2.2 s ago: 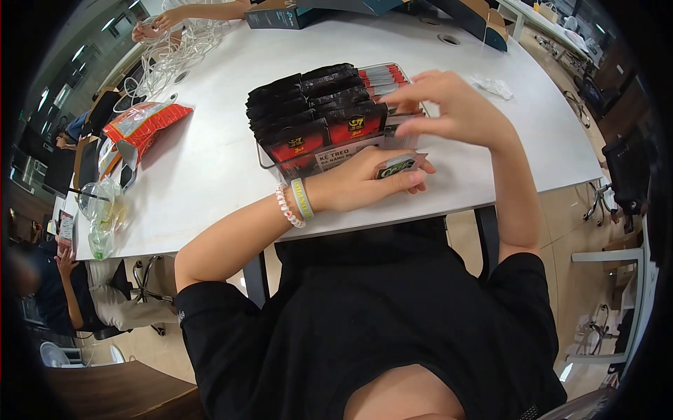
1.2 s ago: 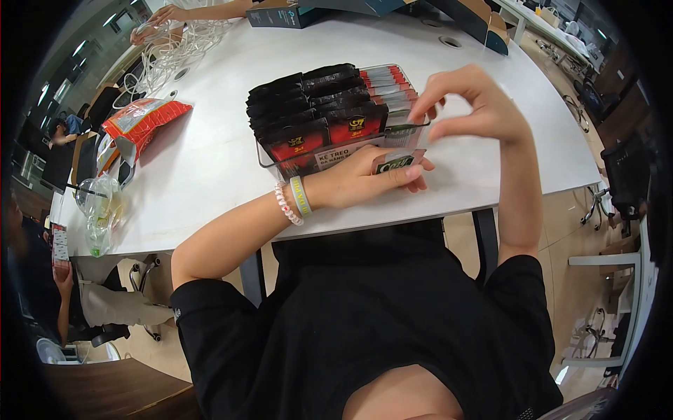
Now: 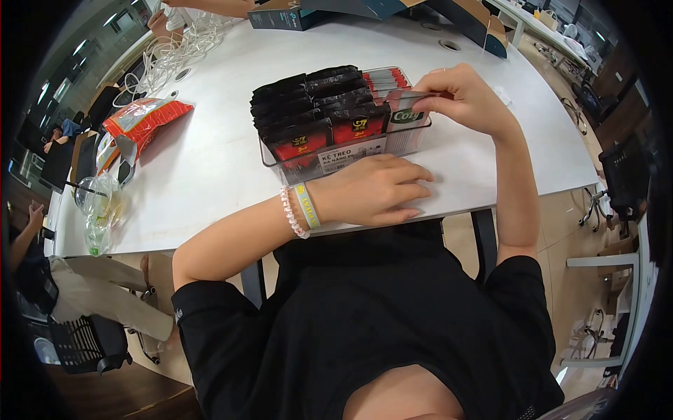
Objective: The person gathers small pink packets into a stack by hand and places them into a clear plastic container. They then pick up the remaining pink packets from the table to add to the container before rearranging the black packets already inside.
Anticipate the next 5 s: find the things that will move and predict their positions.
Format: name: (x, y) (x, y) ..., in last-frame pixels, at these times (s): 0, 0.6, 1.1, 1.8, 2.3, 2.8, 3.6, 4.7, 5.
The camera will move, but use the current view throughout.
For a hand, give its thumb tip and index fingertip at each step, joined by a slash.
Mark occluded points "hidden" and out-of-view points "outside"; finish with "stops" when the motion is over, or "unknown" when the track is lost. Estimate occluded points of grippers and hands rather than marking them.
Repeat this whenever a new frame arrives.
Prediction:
small pink Cozy tea packet: (406, 109) (408, 124) (404, 127) hidden hidden hidden hidden hidden hidden
clear plastic container of packets: (336, 128) (336, 128) (336, 128) (316, 122) (308, 125) (318, 126) stops
left hand: (413, 216)/(431, 193) (413, 214)/(426, 196) (395, 137)/(392, 96) (299, 89)/(311, 78) (306, 93)/(303, 57) (315, 126)/(291, 131) (323, 119)/(282, 131) (326, 129)/(314, 130) (331, 131)/(304, 139)
right hand: (415, 115)/(414, 106) (407, 146)/(411, 124) (406, 78)/(401, 67) (367, 146)/(370, 126) (343, 161)/(326, 110) (355, 147)/(338, 89) (354, 147)/(336, 94) (343, 147)/(350, 126) (344, 146)/(347, 123)

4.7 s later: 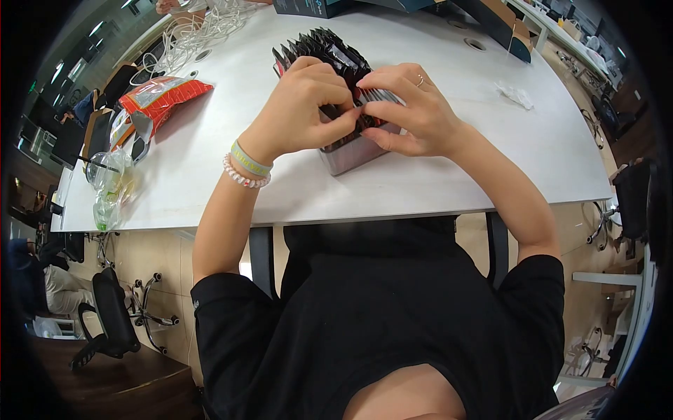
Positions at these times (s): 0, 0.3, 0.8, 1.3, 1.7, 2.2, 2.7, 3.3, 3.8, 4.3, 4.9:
left hand: (352, 115)/(340, 115) (357, 118)/(329, 124) (341, 96)/(317, 105) (348, 135)/(318, 131) (357, 152)/(316, 137) (346, 121)/(307, 113) (353, 128)/(314, 134) (337, 141)/(322, 126) (363, 158)/(323, 139) (354, 112)/(332, 114) (356, 103)/(348, 97)

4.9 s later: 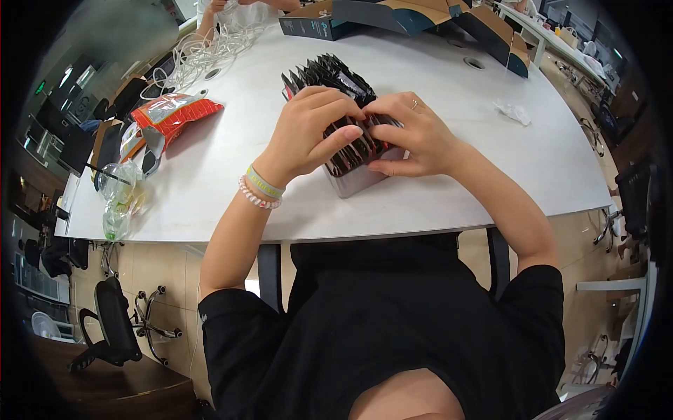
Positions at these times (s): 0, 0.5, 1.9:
left hand: (362, 128)/(355, 121) (343, 106)/(348, 98) (370, 169)/(374, 116)
right hand: (375, 164)/(382, 139) (376, 170)/(390, 149) (388, 129)/(389, 107)

